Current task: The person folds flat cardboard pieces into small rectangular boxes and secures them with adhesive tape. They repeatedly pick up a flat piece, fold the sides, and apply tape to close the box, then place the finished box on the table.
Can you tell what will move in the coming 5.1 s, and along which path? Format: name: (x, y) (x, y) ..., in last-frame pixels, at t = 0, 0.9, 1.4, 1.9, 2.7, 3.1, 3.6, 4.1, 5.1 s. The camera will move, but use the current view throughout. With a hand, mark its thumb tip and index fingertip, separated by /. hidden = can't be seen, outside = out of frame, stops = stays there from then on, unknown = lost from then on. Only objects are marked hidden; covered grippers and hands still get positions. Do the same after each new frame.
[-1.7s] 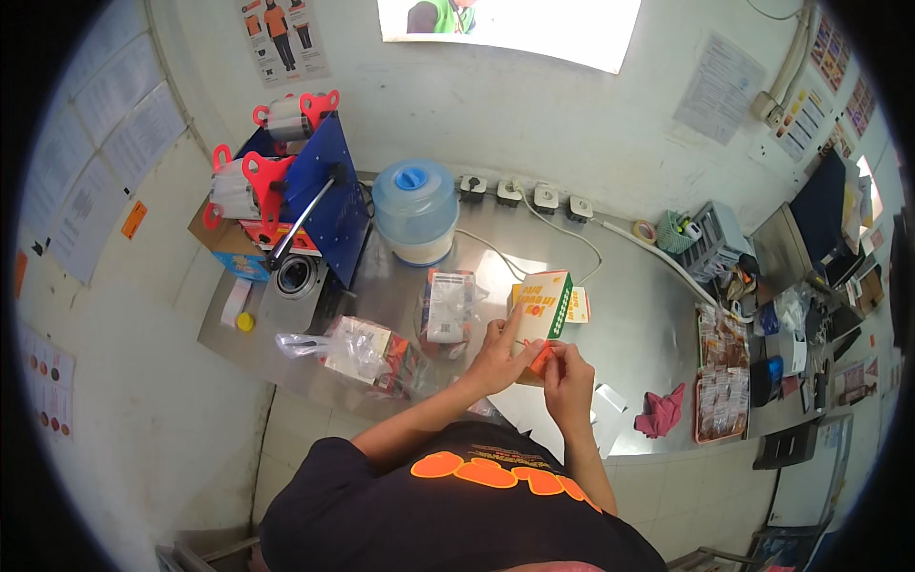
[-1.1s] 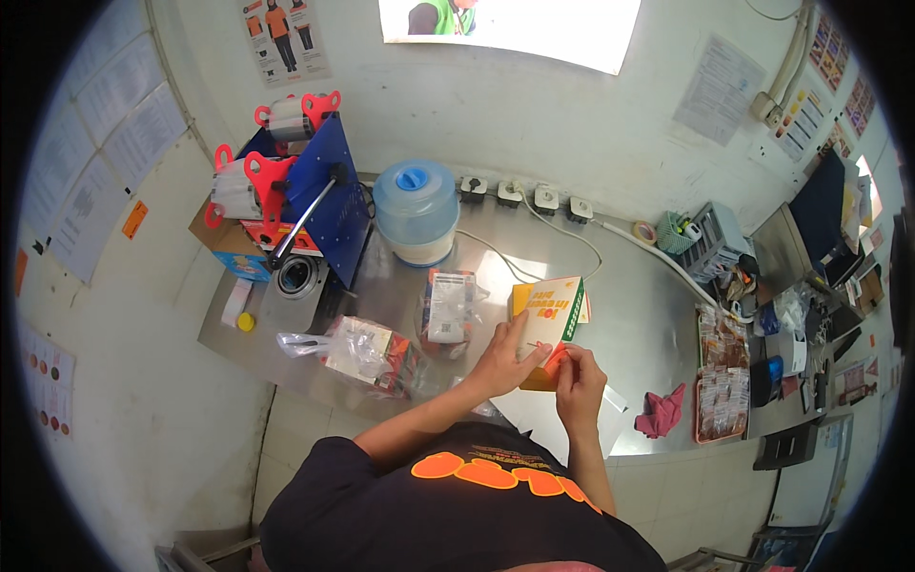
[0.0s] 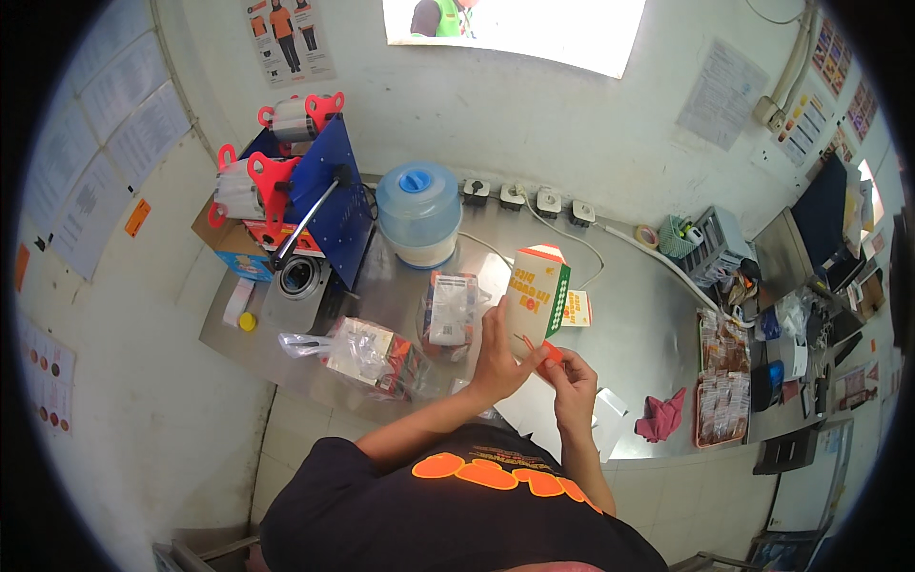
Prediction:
yellow printed cardboard food box: (536, 305) (528, 295) (551, 316) (558, 327) (551, 357) (553, 369) (561, 341) (548, 326) (554, 320)
left hand: (547, 349)/(505, 298) (536, 339)/(503, 286) (544, 359)/(531, 305) (547, 368)/(535, 312) (541, 337)/(527, 290) (556, 349)/(552, 345) (550, 332)/(555, 320) (561, 348)/(568, 338) (564, 350)/(565, 346)
right hand: (548, 360)/(544, 353) (549, 365)/(549, 358) (552, 364)/(552, 361) (554, 366)/(556, 368) (575, 365)/(581, 357) (581, 354)/(595, 342) (552, 359)/(570, 348) (566, 351)/(569, 339) (571, 348)/(573, 343)

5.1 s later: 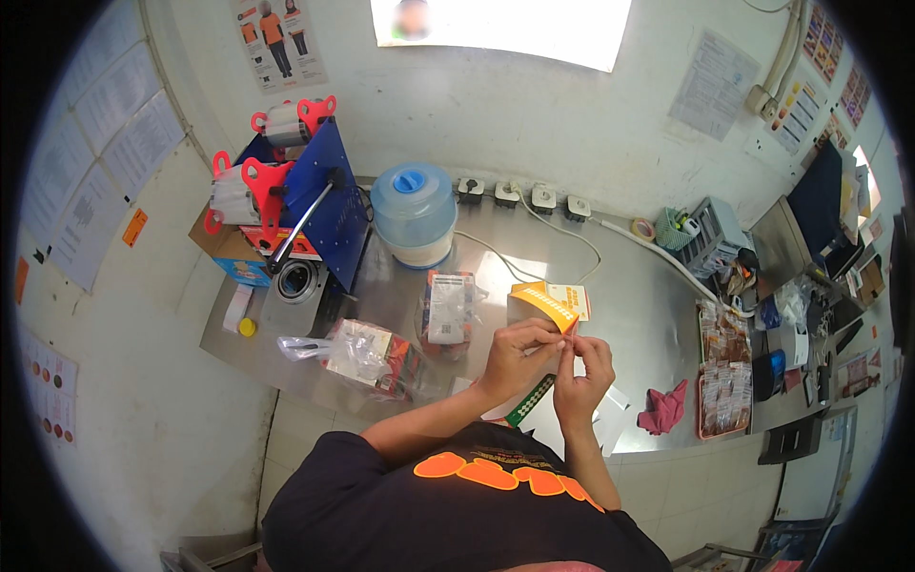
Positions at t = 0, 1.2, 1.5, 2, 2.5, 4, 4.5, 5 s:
yellow printed cardboard food box: (550, 315) (544, 307) (525, 295) (524, 318) (501, 337) (562, 299) stops
yellow printed cardboard food box: (543, 419) (543, 419) (543, 419) (543, 419) (543, 419) (543, 419) (591, 385) (555, 404)
left hand: (561, 344)/(563, 341) (564, 333)/(563, 324) (461, 274)/(485, 269) (504, 327)/(500, 304) (508, 327)/(502, 301) (531, 334)/(521, 294) (490, 390)/(474, 363) (493, 401)/(482, 368)
right hand: (569, 342)/(570, 338) (556, 343)/(563, 329) (546, 333)/(523, 317) (525, 334)/(525, 322) (518, 328)/(520, 313) (500, 425)/(515, 385) (511, 403)/(515, 391) (498, 412)/(504, 391)

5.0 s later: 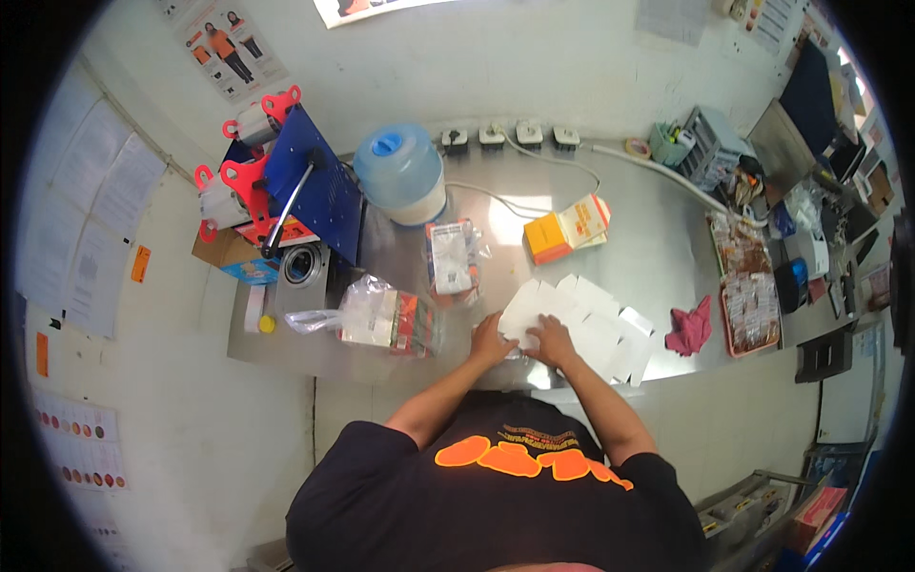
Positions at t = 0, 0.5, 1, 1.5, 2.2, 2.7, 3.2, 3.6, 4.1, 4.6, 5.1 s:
yellow printed cardboard food box: (552, 323) (539, 320) (505, 304) (459, 308) (435, 330) (533, 240) (427, 248) (423, 283) (420, 270) (428, 267) (437, 299)
left hand: (517, 344)/(501, 312) (519, 344)/(501, 306) (541, 306)/(521, 286) (514, 308)/(517, 299) (508, 335)/(507, 325) (534, 369)/(540, 349) (521, 293)/(513, 277) (521, 324)/(520, 294) (516, 312)/(519, 290) (526, 310)/(532, 287) (510, 347)/(527, 337)
right hand: (524, 355)/(527, 333) (549, 320)/(548, 318) (559, 328)/(564, 321) (526, 325)/(531, 317) (509, 339)/(526, 312) (582, 312)/(592, 299) (518, 308)/(523, 303) (532, 310)/(537, 304) (531, 311)/(534, 314) (506, 313)/(521, 289) (506, 313)/(506, 318)

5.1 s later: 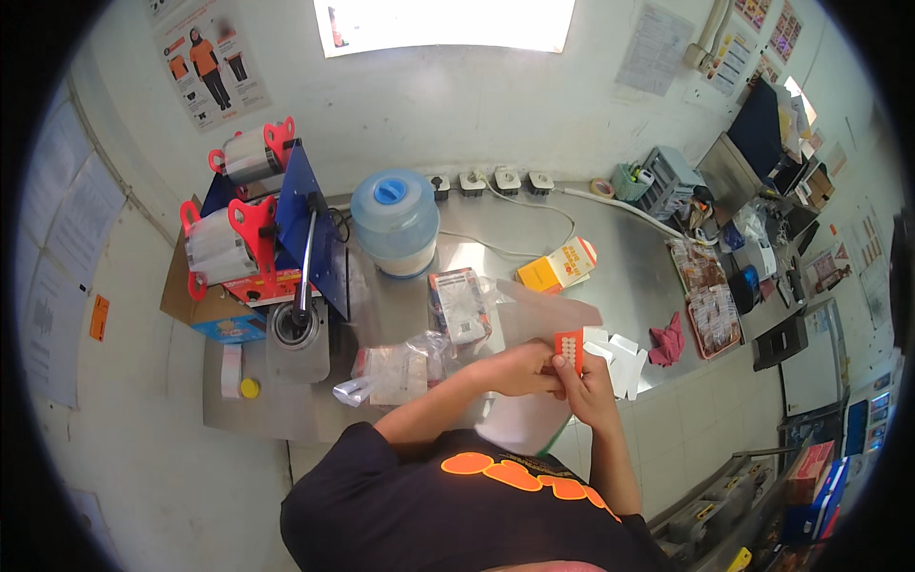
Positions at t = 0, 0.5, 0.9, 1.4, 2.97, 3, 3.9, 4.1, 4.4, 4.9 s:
yellow printed cardboard food box: (540, 353) (547, 382) (543, 379) (525, 352) (554, 392) (554, 390) (586, 344) (591, 344) (543, 303) (560, 316)
left hand: (560, 384)/(569, 373) (542, 337)/(568, 325) (543, 328)/(547, 313) (572, 341)/(573, 336) (568, 352)/(558, 356) (568, 353)/(557, 358) (573, 403)/(567, 314) (568, 403)/(571, 314) (552, 347)/(523, 284) (558, 348)/(546, 291)
right hand: (558, 355)/(552, 360) (580, 345)/(587, 332) (587, 353)/(576, 350) (589, 349)/(586, 340) (576, 371)/(577, 367) (576, 372)/(577, 368) (620, 352)/(619, 331) (629, 352)/(626, 334) (559, 375)/(570, 346) (558, 364)/(561, 361)

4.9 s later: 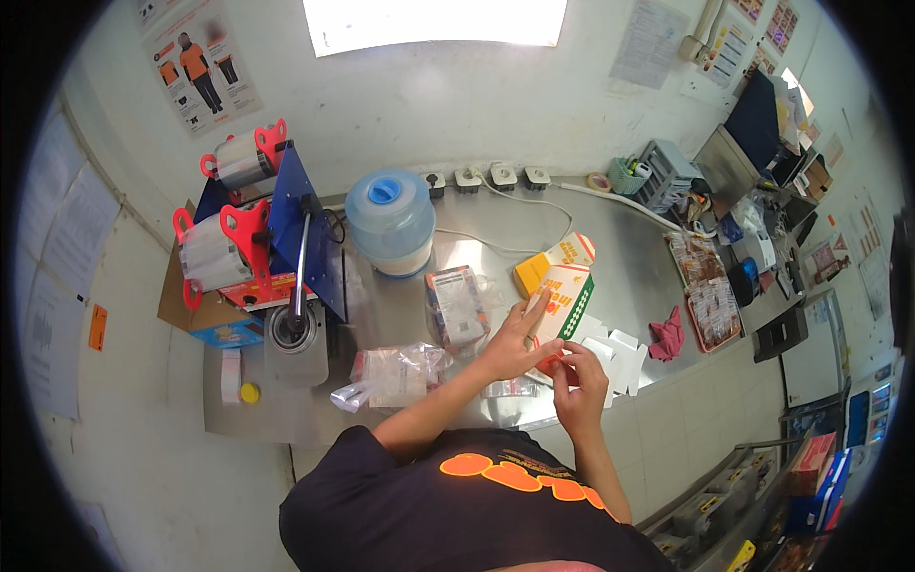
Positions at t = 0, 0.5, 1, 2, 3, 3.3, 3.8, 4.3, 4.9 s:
yellow printed cardboard food box: (558, 315) (559, 332) (560, 331) (568, 371) (545, 369) (547, 369) (551, 364) (538, 298) (585, 340)
left hand: (557, 346)/(543, 289) (553, 349)/(545, 302) (556, 351)/(545, 301) (559, 355)/(563, 311) (569, 356)/(571, 346) (568, 356)/(568, 350) (569, 357)/(569, 350) (547, 314)/(553, 305) (536, 339)/(535, 299)
right hand: (557, 363)/(560, 361) (560, 367)/(560, 366) (557, 366)/(561, 368) (601, 360)/(612, 356) (585, 353)/(583, 346) (585, 353)/(581, 348) (583, 355)/(580, 354) (547, 368)/(557, 336) (614, 339)/(603, 325)

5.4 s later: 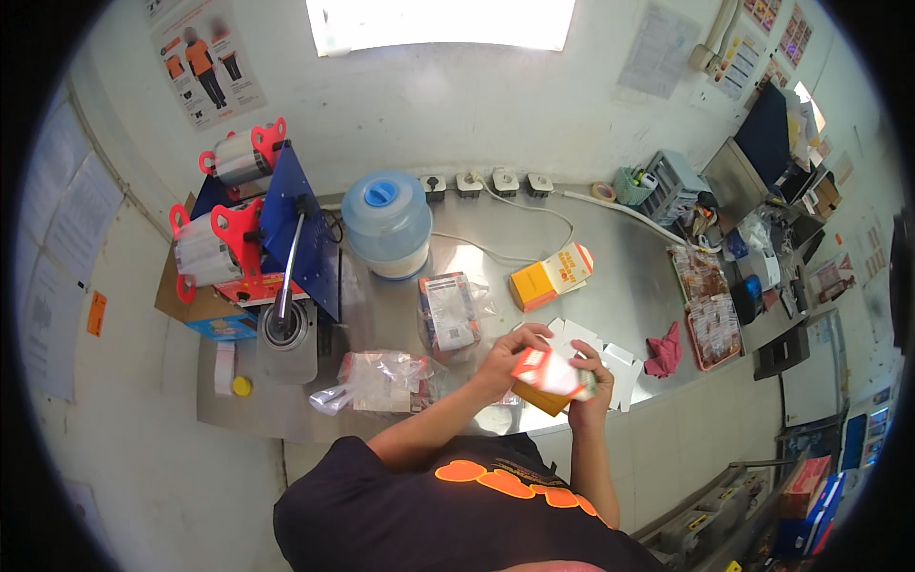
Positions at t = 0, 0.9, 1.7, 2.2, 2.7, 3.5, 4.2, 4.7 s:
yellow printed cardboard food box: (552, 379) (542, 277) (546, 290) (549, 298) (564, 291) (561, 277) stops
yellow printed cardboard food box: hidden hidden hidden (565, 321) (576, 314) (574, 298) stops
flat white cardboard box blank: (576, 343) (576, 343) (576, 343) (576, 343) (576, 343) (578, 352) (564, 364) (593, 356)
left hand: (541, 361)/(548, 344) (511, 271)/(485, 271) (527, 310)/(497, 296) (522, 294)/(493, 294) (549, 315)/(544, 275) (552, 307)/(550, 270) (531, 385)/(525, 382) (565, 360)/(569, 349)
right hand: (580, 365)/(573, 354) (552, 279)/(552, 254) (574, 282)/(584, 267) (559, 353)/(576, 321) (542, 399)/(555, 361) (567, 393)/(569, 390) (563, 382)/(561, 381) (572, 368)/(567, 352)

